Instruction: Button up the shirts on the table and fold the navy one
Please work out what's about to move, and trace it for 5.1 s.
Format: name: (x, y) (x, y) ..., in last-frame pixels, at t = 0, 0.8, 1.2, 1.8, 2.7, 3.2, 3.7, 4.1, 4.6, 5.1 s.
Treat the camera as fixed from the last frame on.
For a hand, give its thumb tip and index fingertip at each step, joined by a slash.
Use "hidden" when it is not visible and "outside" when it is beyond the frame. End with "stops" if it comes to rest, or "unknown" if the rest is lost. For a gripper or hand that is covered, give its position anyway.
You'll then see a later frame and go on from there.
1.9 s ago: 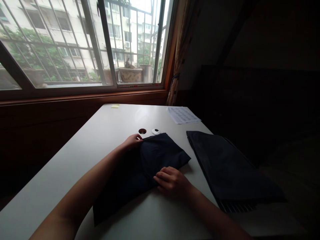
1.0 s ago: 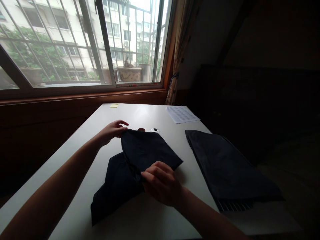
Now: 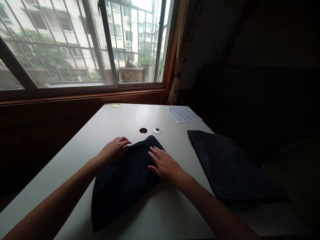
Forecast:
navy garment: (130, 177) (132, 177) (133, 177) (134, 177) (133, 177) (133, 178) (133, 178) (137, 175) (137, 175) (133, 176)
left hand: (128, 148)/(132, 145) (144, 142)/(141, 144) (153, 139)/(149, 139) (151, 137)/(149, 138) (151, 144)/(151, 139) (153, 146)/(152, 145) (152, 138)/(151, 138) (155, 136)/(154, 134) (155, 134)/(154, 132) (150, 140)/(148, 137)
right hand: (148, 168)/(147, 154) (151, 175)/(149, 158) (151, 177)/(149, 162) (160, 177)/(159, 181) (160, 184)/(159, 183) (159, 184)/(159, 183) (159, 184)/(159, 183) (169, 176)/(166, 175) (172, 170)/(172, 174) (173, 175)/(173, 177)

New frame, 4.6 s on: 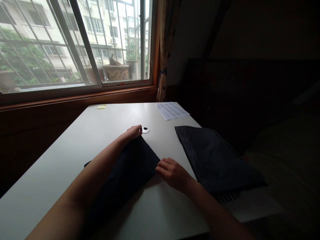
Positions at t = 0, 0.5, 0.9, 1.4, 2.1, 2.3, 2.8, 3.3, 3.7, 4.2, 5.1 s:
navy garment: (123, 180) (119, 181) (122, 191) (123, 192) (123, 189) (123, 189) (118, 189) (135, 191) (145, 183) stops
left hand: (143, 134)/(142, 131) (137, 141)/(135, 138) (123, 163)/(123, 161) (118, 156)/(118, 156) (112, 157)/(111, 157) (110, 157)/(108, 159) (104, 163)/(104, 164) (103, 185)/(101, 186) (126, 139)/(129, 138) (127, 139)/(130, 139) (120, 141)/(119, 145)
right hand: (159, 170)/(159, 174) (160, 174)/(160, 177) (167, 197)/(165, 199) (143, 151)/(139, 149) (142, 144)/(144, 141) (139, 155)/(138, 150) (153, 184)/(151, 165) (168, 155)/(166, 150) (158, 140)/(154, 139) (154, 138)/(151, 137) (152, 137)/(151, 138)

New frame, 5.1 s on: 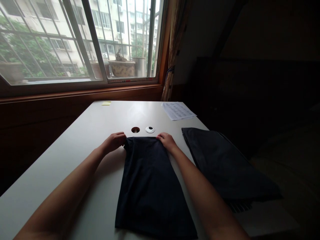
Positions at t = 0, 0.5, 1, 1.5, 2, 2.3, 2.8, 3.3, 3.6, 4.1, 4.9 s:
left hand: (125, 139)/(124, 144) (119, 142)/(121, 142) (119, 144)/(123, 145) (116, 145)/(120, 146) (115, 146)/(121, 147) (114, 148)/(120, 147) (121, 187)/(126, 185) (114, 187)/(122, 187) (115, 188)/(121, 189) (116, 194)/(122, 192) (115, 228)/(124, 228)
right hand: (157, 137)/(157, 138) (137, 160)/(135, 155) (128, 207)/(135, 198) (140, 210)/(142, 194) (131, 237)/(133, 223) (132, 231)/(137, 225) (136, 231)/(139, 226) outside/(140, 222) (141, 237)/(144, 221) (143, 219)/(144, 221) (173, 214)/(166, 213)

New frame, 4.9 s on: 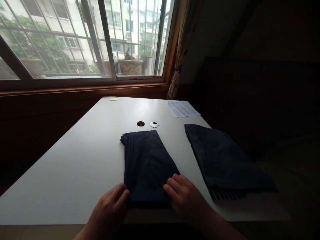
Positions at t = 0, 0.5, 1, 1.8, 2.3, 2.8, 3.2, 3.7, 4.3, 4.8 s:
navy garment: (150, 168) (149, 170) (148, 170) (147, 159) (148, 157) (148, 157) (148, 158) (146, 164) (146, 163) (147, 160)
left hand: (121, 199)/(128, 200) (123, 161)/(122, 164) (130, 137)/(131, 134) (110, 172)/(116, 164) (119, 179)/(130, 164) (114, 180)/(125, 175) (118, 180)/(121, 182) (144, 153)/(146, 142) (127, 149)/(125, 139) (137, 176)/(144, 159)
right hand: (171, 194)/(165, 192) (184, 193)/(182, 198) (168, 183)/(163, 170) (167, 139)/(162, 136) (156, 167)/(150, 158) (163, 187)/(155, 172) (166, 179)/(161, 181) (147, 153)/(146, 142) (167, 145)/(170, 138) (152, 175)/(148, 157)

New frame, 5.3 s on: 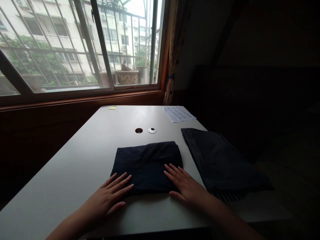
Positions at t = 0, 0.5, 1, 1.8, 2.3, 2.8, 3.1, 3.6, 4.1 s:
navy garment: (146, 167) (147, 169) (148, 170) (161, 183) (207, 157) (227, 158) (229, 157) (231, 158) (233, 157)
left hand: (123, 201)/(134, 186) (117, 157)/(117, 152) (122, 154)/(120, 145) (119, 173)/(120, 161) (158, 132)/(156, 124) (191, 123)/(184, 120) (201, 143)/(192, 135) (205, 163)/(210, 153) (206, 191)/(220, 190)
right hand: (171, 194)/(164, 173) (172, 153)/(170, 147) (162, 149)/(165, 148) (184, 178)/(176, 171) (229, 160)/(222, 152) unknown

